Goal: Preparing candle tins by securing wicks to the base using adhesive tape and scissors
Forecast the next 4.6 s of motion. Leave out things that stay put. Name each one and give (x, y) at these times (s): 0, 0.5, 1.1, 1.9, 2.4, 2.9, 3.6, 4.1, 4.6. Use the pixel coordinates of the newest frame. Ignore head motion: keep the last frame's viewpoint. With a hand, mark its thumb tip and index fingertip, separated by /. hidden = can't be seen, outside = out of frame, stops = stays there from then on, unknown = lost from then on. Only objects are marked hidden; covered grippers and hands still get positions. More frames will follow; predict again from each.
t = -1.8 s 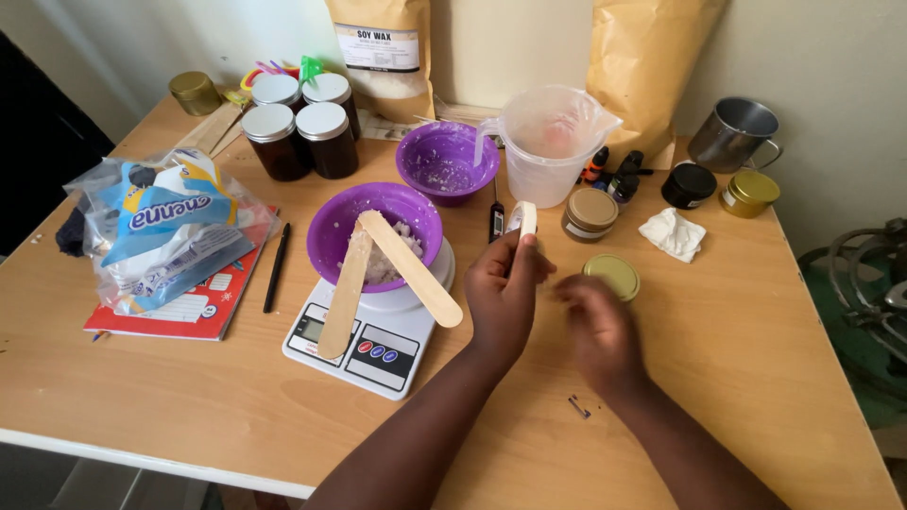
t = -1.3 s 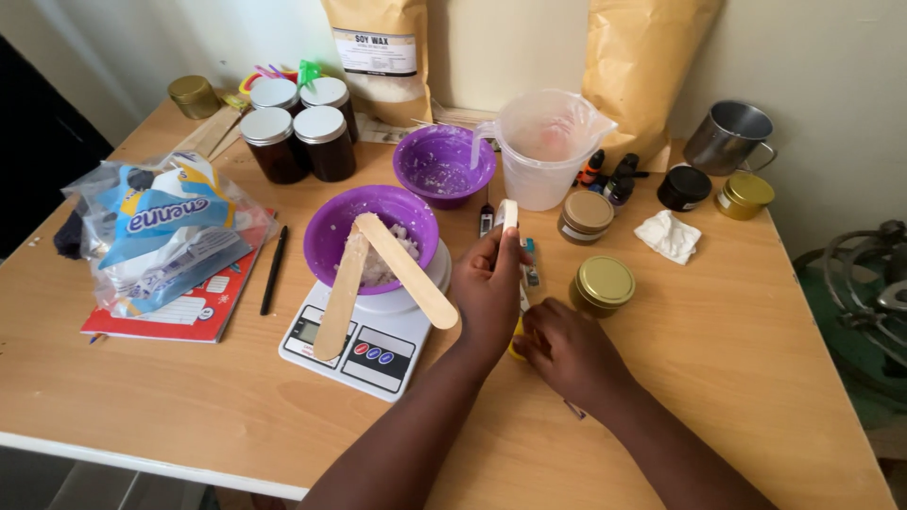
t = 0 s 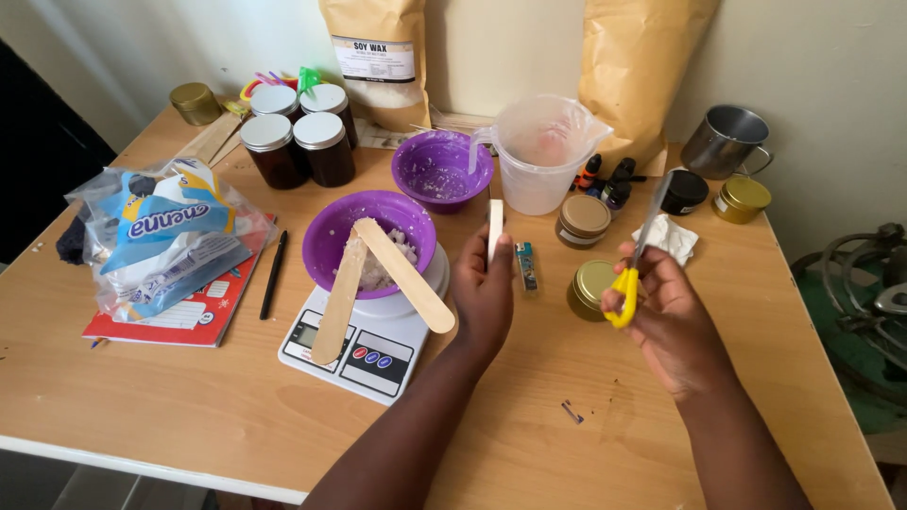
roll of white adhesive tape: (495, 232) (522, 251) (521, 247) (516, 249) (526, 254) (520, 253) (522, 253) (531, 259) (520, 252)
yellow-handled scissors: (632, 269) (556, 308) (548, 308) (541, 314) (595, 282) (544, 311) (544, 312) (616, 276) (545, 310)
left hand: (502, 239)/(499, 220) (468, 245)/(535, 235) (491, 246)/(503, 283) (485, 248)/(507, 284) (484, 253)/(521, 270) (481, 251)/(496, 290) (481, 250)/(511, 287) (482, 250)/(518, 286) (481, 248)/(513, 280)
right hand: (612, 297)/(628, 248) (553, 348)/(560, 293) (530, 355)/(559, 294) (526, 363)/(551, 297) (563, 317)/(607, 268) (542, 360)/(553, 289) (533, 359)/(554, 292) (587, 311)/(622, 263) (548, 357)/(549, 284)

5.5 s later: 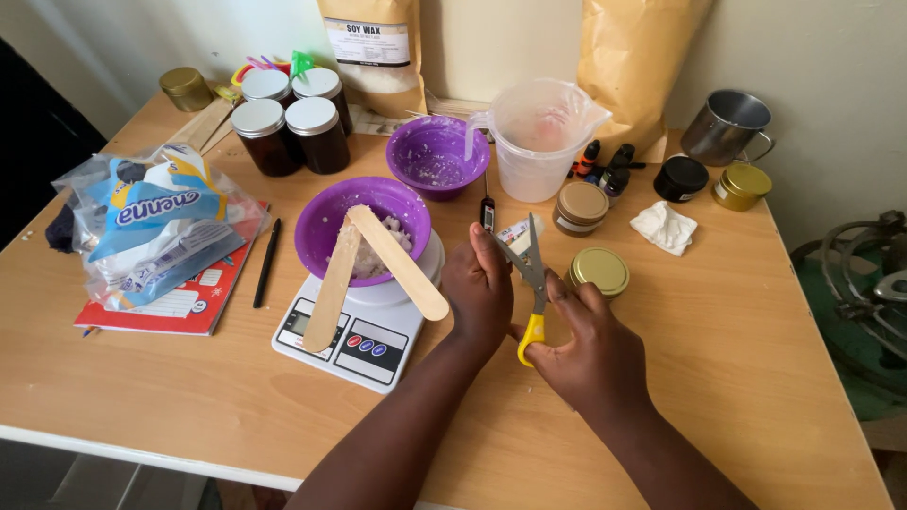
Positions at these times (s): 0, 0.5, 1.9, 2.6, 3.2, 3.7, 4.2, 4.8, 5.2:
roll of white adhesive tape: (516, 239) (518, 238) (546, 236) (536, 260) (554, 264) (483, 211) (517, 215) (551, 244) (547, 254)
yellow-handled scissors: (537, 297) (536, 300) (575, 260) (573, 258) (576, 268) (563, 294) (539, 352) stops
left hand: (475, 228)/(509, 272) (480, 233)/(500, 271) (605, 297)/(568, 248) (565, 261)/(546, 258) (582, 272)/(555, 266) (453, 218)/(476, 235) (545, 244)/(532, 222) (568, 285)/(577, 262) (570, 288)/(576, 271)
right hand: (534, 345)/(547, 269) (525, 342)/(546, 276) (580, 296)/(599, 290) (585, 283)/(601, 235) (571, 285)/(595, 255) (568, 310)/(567, 324) (571, 282)/(574, 269) (581, 277)/(586, 267) (585, 278)/(588, 273)

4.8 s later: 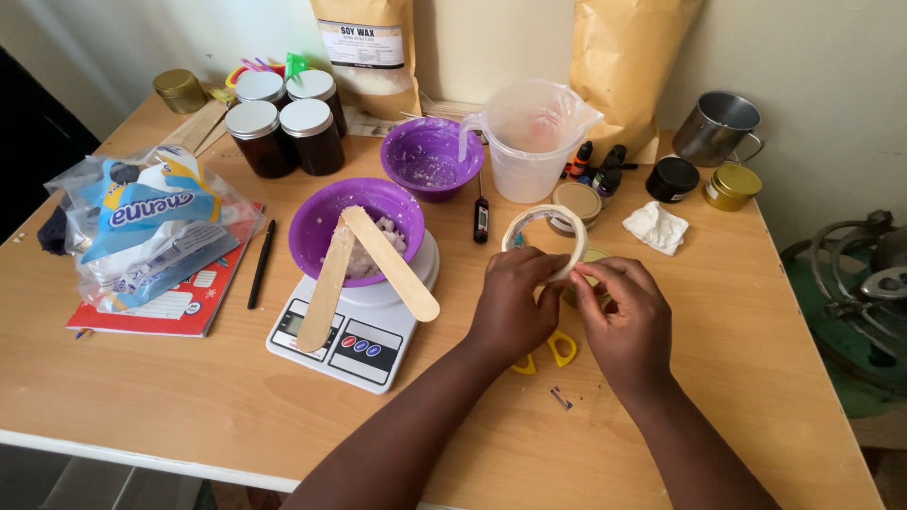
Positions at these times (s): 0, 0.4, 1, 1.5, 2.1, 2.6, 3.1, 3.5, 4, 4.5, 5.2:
roll of white adhesive tape: (544, 244) (541, 254) (539, 257) (539, 262) (551, 266) (556, 266) (569, 288) (550, 306) (545, 307) (544, 304) (490, 260)
yellow-handled scissors: (541, 344) (541, 344) (541, 344) (541, 344) (541, 344) (541, 344) (541, 344) (541, 344) (541, 344) (541, 344) (508, 336)
left hand: (561, 285)/(570, 262) (564, 288)/(569, 271) (558, 285)/(560, 264) (565, 288)/(565, 271) (569, 292)/(572, 278) (574, 298)/(577, 286) (577, 317)/(576, 226) (571, 290)/(574, 267) (571, 296)/(572, 282) (546, 265)/(552, 267) (488, 222)/(489, 224)
right hand: (574, 276)/(579, 267) (578, 278)/(581, 273) (624, 264)/(626, 265) (572, 279)/(575, 273) (585, 282)/(591, 276) (608, 275)/(609, 271) (594, 274)/(598, 273) (583, 277)/(586, 278) (587, 281)/(590, 279) (593, 275)/(592, 271) (528, 358)/(540, 336)

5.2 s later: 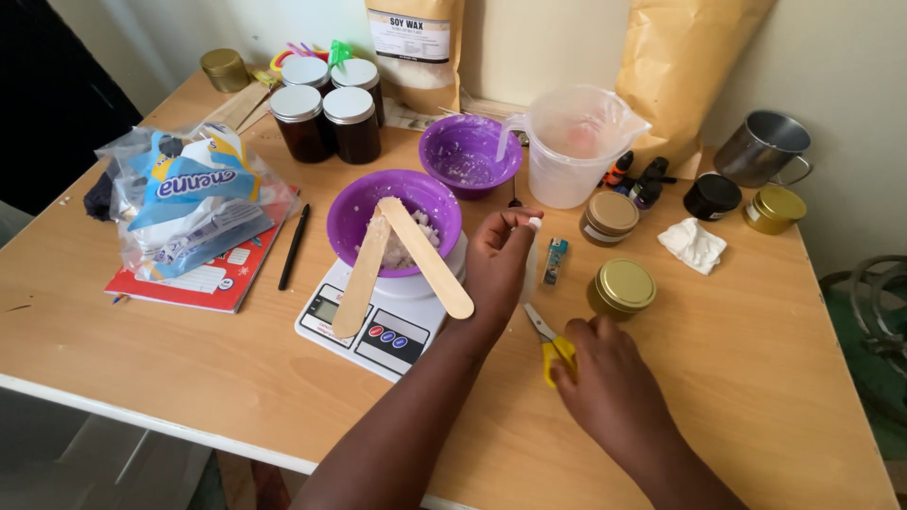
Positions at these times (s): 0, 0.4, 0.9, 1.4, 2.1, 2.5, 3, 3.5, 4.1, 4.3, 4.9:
roll of white adhesive tape: (527, 264) (527, 270) (531, 268) (550, 285) (556, 302) (554, 303) (554, 301) (570, 325) stops
yellow-handled scissors: (551, 343) (565, 349) (652, 309) (633, 313) (636, 312) (638, 312) (640, 313) (618, 309) (627, 296) (626, 293) (586, 284)
small cut piece of tape: hidden hidden hidden hidden hidden hidden hidden hidden (545, 238) (547, 239) (520, 209)
left hand: (529, 226)/(531, 228) (528, 228)/(529, 230) (518, 229)/(519, 233) (544, 243)/(545, 247) (572, 258)/(574, 260) (571, 258)/(571, 258) (567, 251)/(569, 251) (525, 247)/(512, 234) (542, 241)/(541, 233) (550, 240)/(544, 238) (517, 224)/(522, 208)
right hand: (556, 366)/(569, 345) (569, 376)/(576, 371) (647, 347)/(643, 310) (645, 349)/(635, 304) (650, 350)/(641, 301) (650, 349)/(641, 303) (653, 344)/(686, 350) (632, 340)/(621, 301) (634, 327)/(633, 288) (633, 324)/(633, 284) (601, 318)/(602, 308)

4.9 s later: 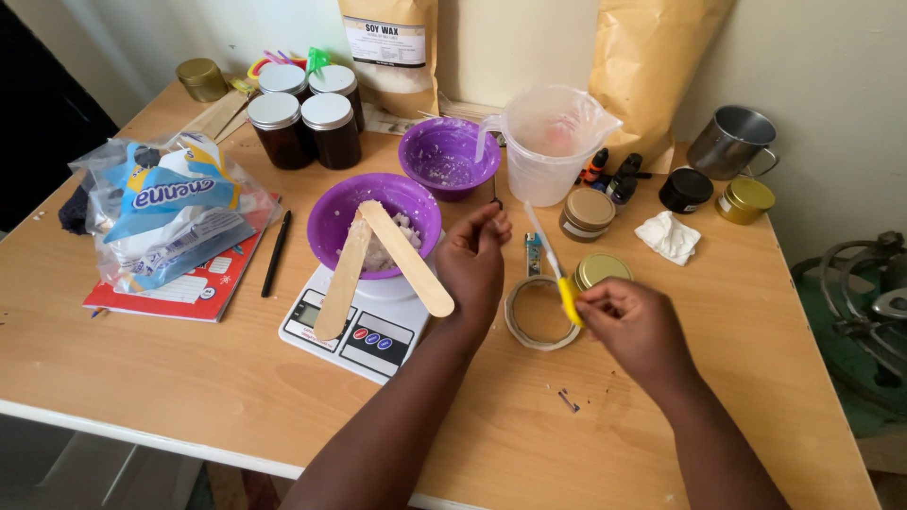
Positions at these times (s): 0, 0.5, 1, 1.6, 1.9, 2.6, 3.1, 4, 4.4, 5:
roll of white adhesive tape: (543, 313) (543, 313) (543, 313) (543, 313) (543, 313) (543, 313) (543, 313) (543, 313) (556, 317) (528, 217)
yellow-handled scissors: (558, 276) (546, 315) (546, 315) (546, 315) (546, 315) (546, 315) (546, 315) (587, 290) (650, 266) (595, 284)
small cut piece of tape: (497, 207) (582, 285) (589, 284) (593, 283) (582, 274) (534, 241) (525, 235) (535, 225) hidden hidden
left hand: (495, 221)/(499, 206) (584, 277)/(580, 273) (583, 278)/(583, 275) (589, 282)/(586, 274) (575, 271)/(581, 270) (528, 240)/(531, 258) (522, 234)/(526, 250) (529, 223)/(516, 278) (554, 356)/(549, 345) (497, 219)/(510, 211)
right hand: (579, 310)/(580, 301) (579, 312)/(570, 310) (596, 284)/(598, 279) (602, 276)/(601, 269) (591, 281)/(584, 271) (717, 244)/(706, 241) (696, 246)/(704, 238) (580, 301)/(579, 280) (649, 270)/(636, 257) (585, 296)/(589, 283)

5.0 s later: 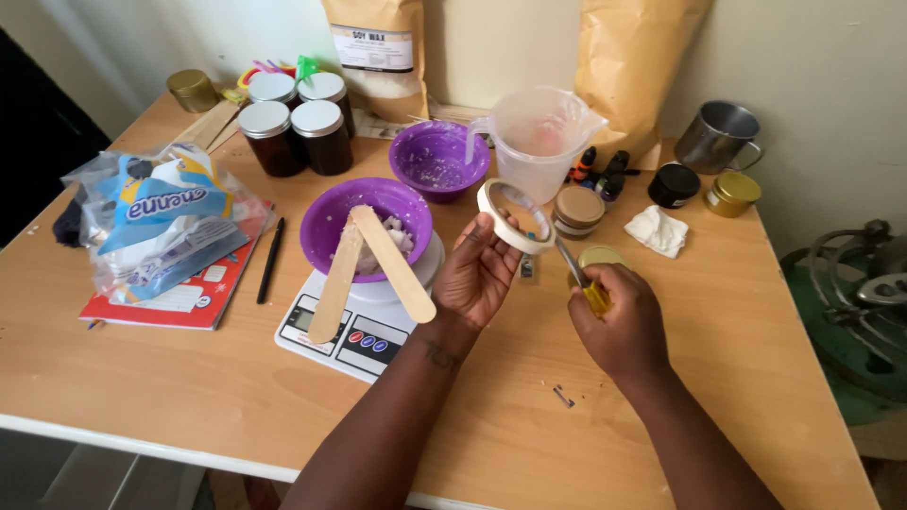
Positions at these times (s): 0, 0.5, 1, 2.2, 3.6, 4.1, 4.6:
roll of white adhesive tape: (516, 215) (524, 221) (560, 225) (591, 255) (551, 259) (559, 256) (549, 261)
yellow-handled scissors: (582, 279) (546, 323) (555, 328) stops
left hand: (486, 218)/(498, 211) (488, 215)/(503, 211) (563, 264)/(558, 242) (582, 299)/(582, 285) (545, 245)/(565, 249) (559, 277)/(575, 275) (568, 293)/(575, 292)
right hand: (575, 291)/(578, 279) (539, 321)/(546, 298) (575, 283)/(571, 261) (584, 285)/(586, 264) (562, 298)/(556, 290) (571, 276)/(575, 267) (577, 281)/(582, 279)

